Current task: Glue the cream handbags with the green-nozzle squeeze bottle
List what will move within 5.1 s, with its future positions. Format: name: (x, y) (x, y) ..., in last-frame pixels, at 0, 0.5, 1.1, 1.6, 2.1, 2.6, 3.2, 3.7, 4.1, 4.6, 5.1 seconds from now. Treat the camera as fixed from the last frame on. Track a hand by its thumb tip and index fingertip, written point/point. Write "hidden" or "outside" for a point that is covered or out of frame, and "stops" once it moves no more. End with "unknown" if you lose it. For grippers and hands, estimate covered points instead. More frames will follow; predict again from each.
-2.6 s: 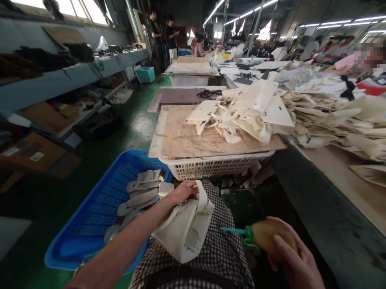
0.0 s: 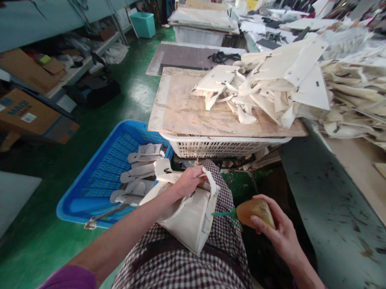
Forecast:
cream handbag: (184, 211) (184, 211) (186, 211) (187, 198) (141, 222) (143, 231) (140, 232) (140, 229) (140, 229) (134, 239) (134, 238)
green-nozzle glue squeeze bottle: (252, 214) (252, 207) (252, 227) (284, 226) (264, 233) (239, 206) (237, 204) (238, 206) (236, 210) (245, 217) (239, 215)
left hand: (209, 178)/(210, 183) (209, 178)/(210, 183) (209, 178)/(211, 183) (197, 172)/(203, 174) (179, 212)/(182, 219) (182, 220)/(177, 228) (184, 226)/(183, 232) (183, 225)/(184, 231) (184, 224)/(183, 230) (175, 242)/(180, 249) (172, 240)/(176, 250)
right hand: (253, 216)/(255, 200) (251, 210)/(257, 195) (254, 230)/(255, 211) (297, 225)/(281, 211) (268, 235)/(268, 217) (238, 209)/(242, 194) (238, 207)/(240, 192) (239, 209)/(241, 194) (237, 212)/(238, 196) (246, 217)/(246, 203) (239, 218)/(243, 202)

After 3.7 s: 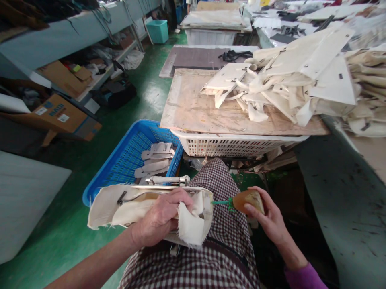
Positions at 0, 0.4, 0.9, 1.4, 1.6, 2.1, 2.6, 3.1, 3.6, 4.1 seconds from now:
cream handbag: (152, 212) (152, 212) (147, 220) (147, 219) (148, 216) (151, 214) (152, 212) stops
green-nozzle glue squeeze bottle: (245, 202) (244, 206) (253, 214) (246, 211) (244, 212) (248, 215) (248, 228) (248, 225) (251, 225) (249, 230)
left hand: (190, 213)/(191, 218) (191, 212)/(190, 217) (183, 227)/(187, 234) (180, 225)/(184, 234) (178, 219)/(183, 231) (180, 218)/(183, 230) (177, 215)/(183, 226) (180, 215)/(184, 225) stops
right hand: (246, 205)/(249, 191) (244, 207)/(246, 193) (254, 213)/(255, 200) (246, 213)/(251, 199) (245, 213)/(249, 200) (248, 212)/(250, 203) (250, 224)/(248, 212) (250, 221)/(248, 211) (253, 221)/(252, 209) (252, 226)/(250, 214)

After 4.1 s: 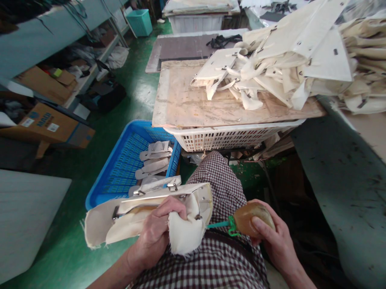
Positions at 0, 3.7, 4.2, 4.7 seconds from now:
cream handbag: (150, 214) hidden hidden (169, 206)
green-nozzle glue squeeze bottle: (250, 220) hidden hidden (257, 167)

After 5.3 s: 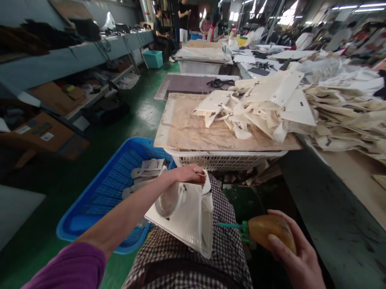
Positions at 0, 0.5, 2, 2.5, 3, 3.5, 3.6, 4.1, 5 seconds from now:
cream handbag: (183, 210) (186, 213) (187, 212) (184, 209) (181, 215) (174, 219) (173, 219) (167, 226) (162, 234)
green-nozzle glue squeeze bottle: (268, 233) (254, 221) (252, 245) (261, 246) (267, 251) (256, 248) (258, 248) (253, 254) (252, 246)
left hand: (205, 182)/(202, 186) (209, 185)/(205, 186) (210, 185)/(207, 186) (208, 180)/(205, 184) (194, 199)/(203, 204) (192, 211)/(199, 215) (191, 214)/(198, 218) (183, 222)/(193, 226) (177, 236)/(190, 232)
right hand: (270, 234)/(271, 213) (253, 226)/(257, 206) (254, 251)/(254, 225) (263, 246)/(259, 225) (271, 249)/(270, 233) (256, 249)/(260, 232) (257, 250)/(262, 233) (254, 253)/(256, 237) (253, 247)/(258, 233)

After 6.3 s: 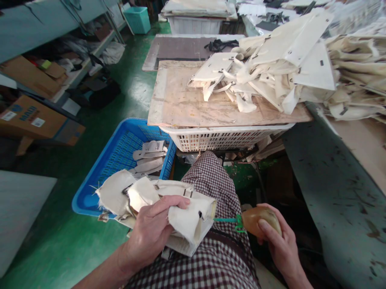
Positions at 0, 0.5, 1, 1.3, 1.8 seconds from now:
green-nozzle glue squeeze bottle: (258, 222) (254, 221) (257, 218) (255, 219) (251, 229)
left hand: (173, 213)/(187, 210) (167, 220)/(181, 214) (174, 215)/(184, 209) (177, 216)/(187, 210) (177, 214)/(187, 209)
right hand: (259, 220)/(259, 208) (255, 219)/(257, 210) (256, 216)/(261, 205) (256, 215)/(257, 206) (252, 222)/(249, 211)

